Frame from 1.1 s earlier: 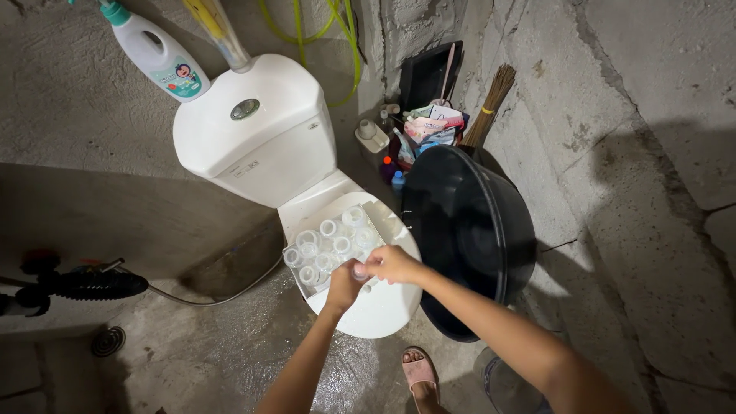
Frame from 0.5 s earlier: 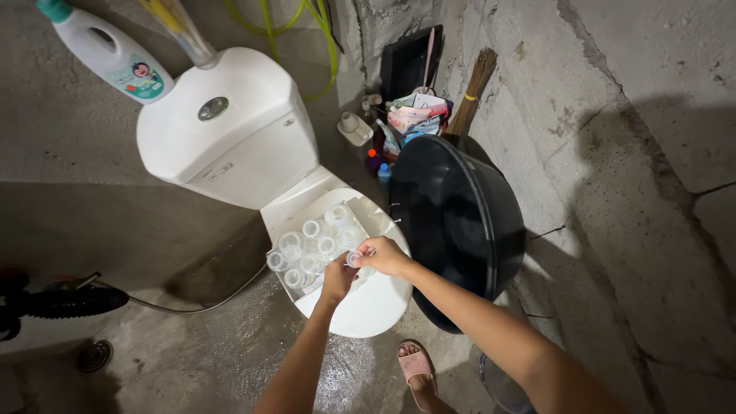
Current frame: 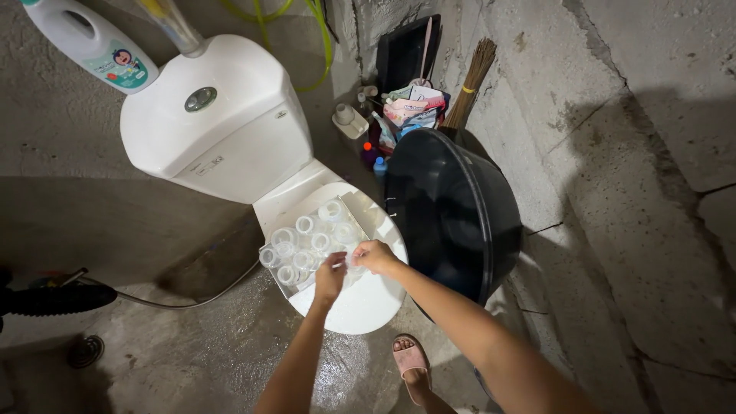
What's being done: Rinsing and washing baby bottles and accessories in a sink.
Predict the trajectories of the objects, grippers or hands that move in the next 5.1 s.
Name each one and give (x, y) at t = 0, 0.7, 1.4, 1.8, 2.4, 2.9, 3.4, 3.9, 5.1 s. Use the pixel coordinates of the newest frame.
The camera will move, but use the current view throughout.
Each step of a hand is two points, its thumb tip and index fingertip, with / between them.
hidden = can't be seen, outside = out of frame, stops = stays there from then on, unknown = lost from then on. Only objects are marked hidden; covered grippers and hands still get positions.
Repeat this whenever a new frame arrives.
bunch of blue and pink bottle handles: hidden hidden outside outside outside outside (13, 331) outside outside
left hand: (346, 265)/(345, 253) (286, 282)/(302, 276) outside outside outside outside (9, 313)/(9, 299) outside outside
right hand: (350, 262)/(354, 259) (287, 271)/(284, 269) outside outside outside outside outside outside outside

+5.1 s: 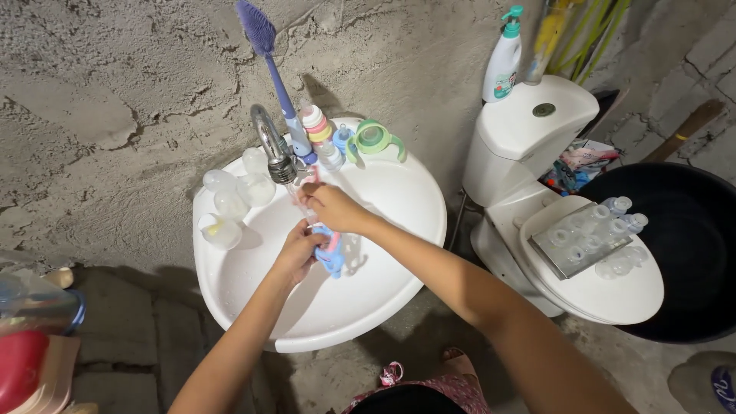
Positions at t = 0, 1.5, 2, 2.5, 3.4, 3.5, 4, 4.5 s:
pink bottle handle ring: (312, 195) (321, 202) (312, 198) (384, 179) (582, 255) (595, 255) (580, 242) (550, 247)
bunch of blue and pink bottle handles: (329, 250) (312, 233) (313, 237) (380, 221) (566, 274) (569, 277) (554, 268) (555, 274)
chrome faucet handle: (302, 174) (300, 156) (304, 164) (304, 164) hidden hidden hidden hidden
left hand: (325, 239)/(324, 222) (312, 221)/(311, 205) (309, 227)/(307, 212) (380, 207)/(392, 185) (571, 265)/(576, 249) (571, 266)/(580, 250) (556, 264)/(567, 243) (558, 277)/(564, 258)
right hand: (303, 199)/(297, 203) (290, 171)/(280, 151) (321, 189)/(317, 178) (409, 175)/(399, 157) (635, 301)/(629, 254) (654, 293)/(637, 253) (643, 260)/(631, 223) (600, 254)/(584, 238)

